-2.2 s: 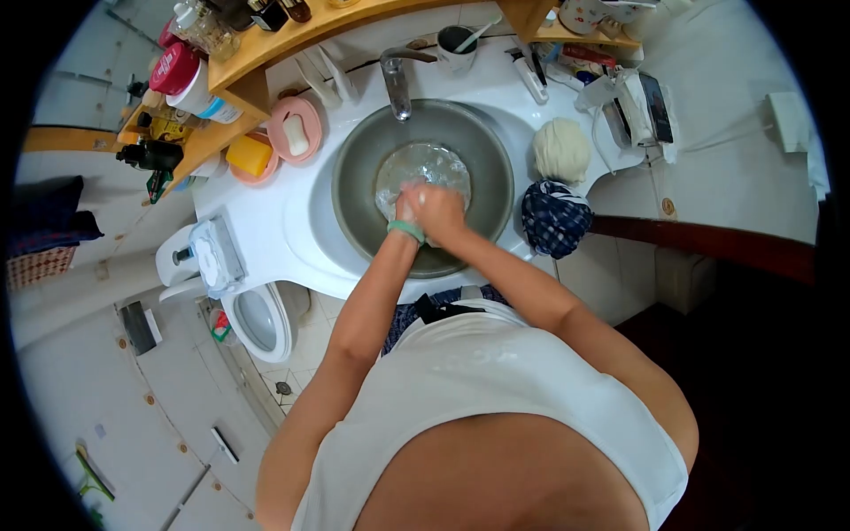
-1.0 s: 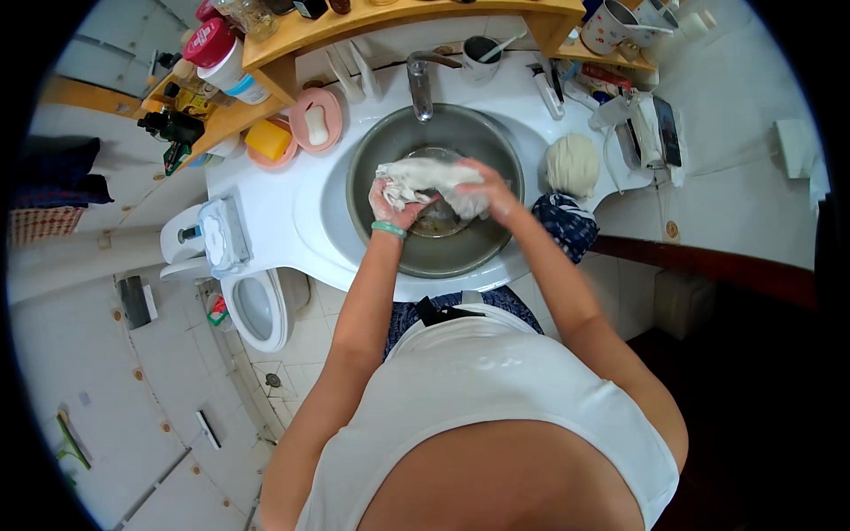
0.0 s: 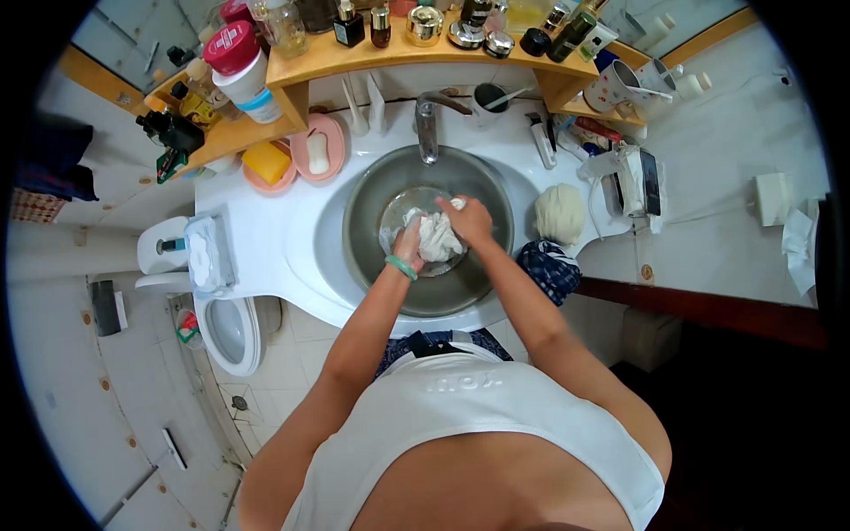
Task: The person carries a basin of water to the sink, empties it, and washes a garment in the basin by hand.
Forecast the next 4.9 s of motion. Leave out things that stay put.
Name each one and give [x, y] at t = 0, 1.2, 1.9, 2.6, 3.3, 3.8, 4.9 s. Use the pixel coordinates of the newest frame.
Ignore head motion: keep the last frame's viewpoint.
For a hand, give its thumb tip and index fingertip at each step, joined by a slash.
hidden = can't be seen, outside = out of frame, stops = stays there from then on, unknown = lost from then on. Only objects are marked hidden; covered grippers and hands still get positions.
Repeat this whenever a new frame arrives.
white garment: [437, 235] [413, 216] [415, 231] [426, 225] stops
left hand: [420, 214]/[433, 215] [386, 205]/[386, 197] [404, 245]/[389, 237] [418, 175]/[437, 176] [419, 151]/[423, 136] [465, 115]/[480, 99] [422, 165]/[428, 157]
right hand: [441, 202]/[455, 209] [441, 220]/[447, 206] [429, 183]/[424, 188] [416, 177]/[417, 185] [429, 172]/[426, 178] [448, 232]/[444, 227] [445, 241]/[440, 236]

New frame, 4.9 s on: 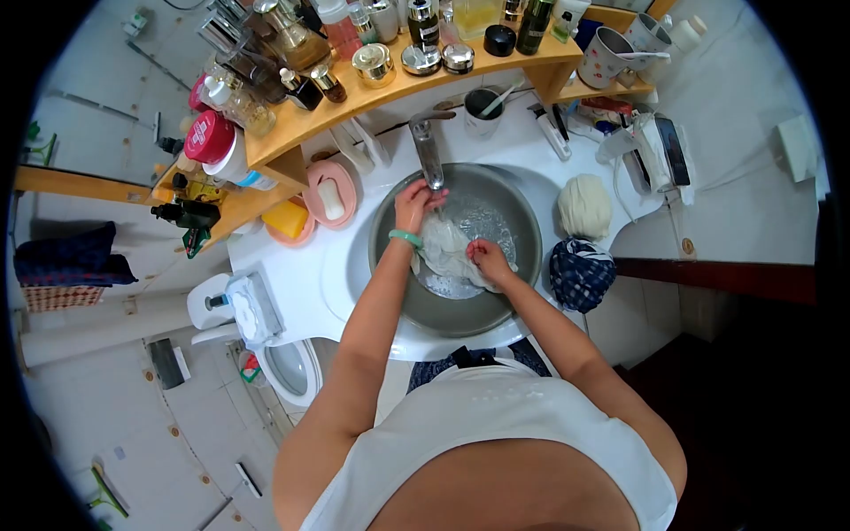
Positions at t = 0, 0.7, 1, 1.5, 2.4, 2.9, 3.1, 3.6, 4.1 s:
white garment: [448, 251] [442, 249] [456, 261] [455, 248] [464, 282] [444, 258] [431, 252] [456, 258] [442, 261]
left hand: [431, 191]/[436, 180] [436, 245]/[404, 246] [441, 242]/[450, 237] [429, 269]/[416, 258] [447, 241]/[456, 246] [424, 220]/[436, 228] [395, 218]/[410, 217] [435, 261]/[419, 251] [422, 254]/[434, 250]
right hand: [474, 257]/[467, 254] [451, 276]/[448, 254] [458, 259]/[458, 243] [486, 240]/[490, 224] [447, 261]/[456, 253] [492, 285]/[482, 265] [497, 265]/[490, 249] [482, 254]/[490, 231] [449, 264]/[444, 242]

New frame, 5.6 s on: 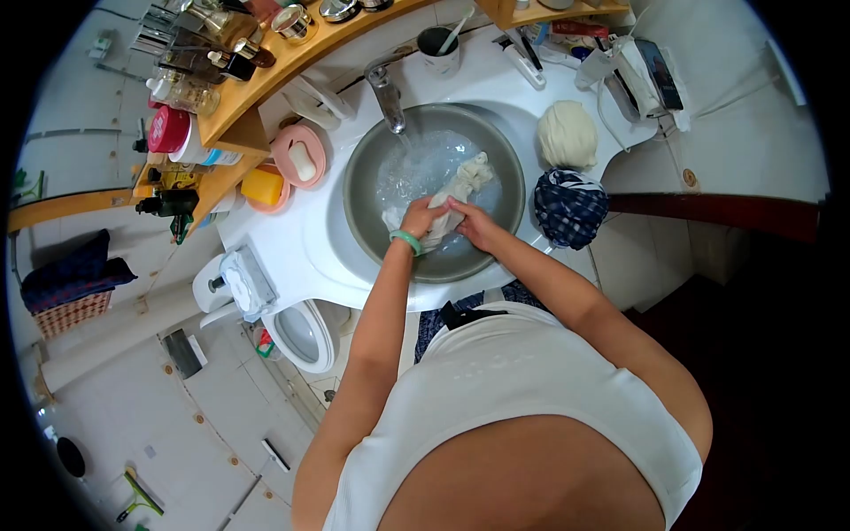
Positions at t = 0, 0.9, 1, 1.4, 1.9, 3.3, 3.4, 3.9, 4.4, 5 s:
white garment: [449, 203] [434, 193] [433, 193] [420, 184] [417, 210] [440, 206] [440, 207] [429, 217] [429, 214] [429, 198]
left hand: [446, 205]/[446, 203] [387, 215]/[379, 211] [407, 217]/[399, 209] [419, 208]/[399, 185] [399, 187]/[420, 180] [418, 224]/[401, 194] [419, 225]/[401, 194] [398, 196]/[413, 188] [416, 190]/[430, 183] [425, 211]/[406, 195]
right hand: [451, 199]/[444, 200] [481, 204]/[480, 173] [468, 211]/[463, 168] [442, 200]/[432, 166] [399, 258]/[394, 222] [413, 103]/[407, 66] [434, 161]/[424, 123] [423, 230]/[417, 209] [406, 214]/[420, 209] [445, 202]/[438, 177]

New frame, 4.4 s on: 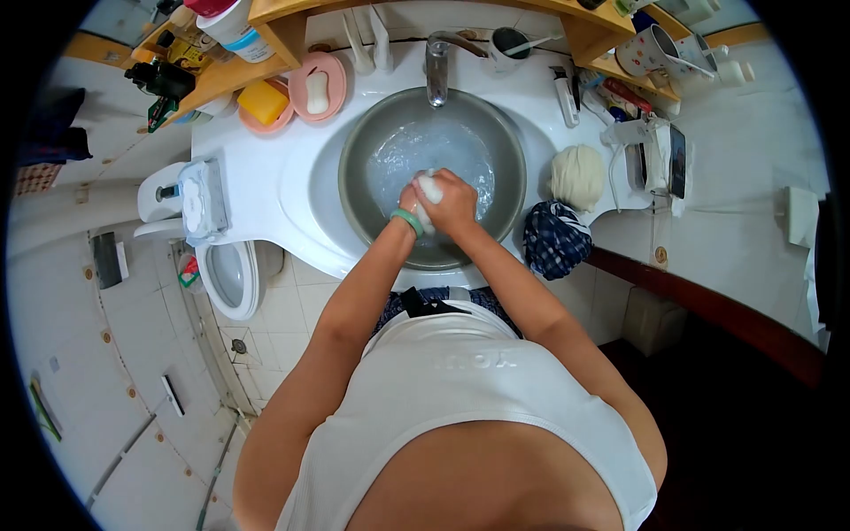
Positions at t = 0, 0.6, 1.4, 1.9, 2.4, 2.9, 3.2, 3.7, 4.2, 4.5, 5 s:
left hand: [420, 167]/[435, 167] [417, 191]/[404, 169] [421, 173]/[438, 179] [406, 197]/[404, 173] [413, 167]/[427, 168] [412, 170]/[413, 167] [399, 192]/[395, 170] [405, 158]/[428, 165] [418, 168]/[428, 174] [405, 189]/[397, 173] [409, 155]/[433, 158]
right hand: [413, 188]/[426, 188] [440, 190]/[444, 163] [423, 178]/[436, 181] [440, 194]/[445, 171] [392, 222]/[405, 191] [445, 182]/[452, 176] [445, 201]/[440, 172] [402, 213]/[409, 182] [435, 175]/[447, 170] [443, 200]/[443, 171] [396, 218]/[397, 185]

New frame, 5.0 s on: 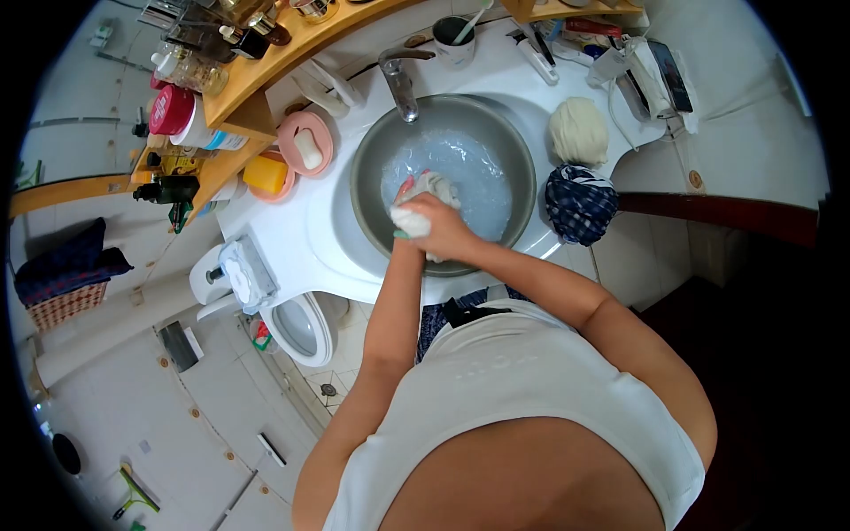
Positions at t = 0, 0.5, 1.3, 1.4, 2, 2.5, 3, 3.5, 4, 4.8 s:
white garment: [421, 210] [439, 203] [425, 212] [417, 213] [438, 189] [441, 181] [429, 182] [442, 182] [419, 216] [416, 204]
left hand: [407, 175]/[431, 169] [422, 180]/[433, 182] [396, 184]/[417, 179] [405, 183]/[430, 179] [421, 199]/[405, 187] [438, 205]/[413, 169] [441, 197]/[400, 167] [440, 198]/[417, 163] [388, 183]/[422, 173] [395, 187]/[412, 174]
right hand: [410, 238]/[400, 209] [436, 191]/[441, 183] [419, 216]/[411, 191] [404, 235]/[397, 209] [460, 186]/[462, 159] [449, 182]/[439, 158] [453, 162]/[431, 144] [454, 164]/[437, 157] [412, 233]/[410, 213] [411, 224]/[410, 197]

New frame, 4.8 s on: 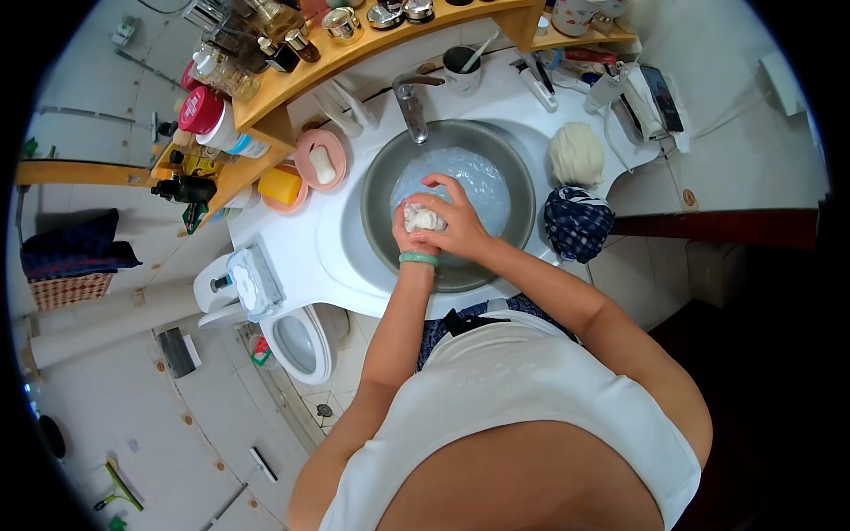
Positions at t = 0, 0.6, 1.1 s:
left hand: [405, 202]/[421, 191] [410, 203]/[426, 193] [426, 206]/[442, 196]
right hand: [419, 234]/[419, 209] [414, 231]/[421, 220] [416, 230]/[418, 226]

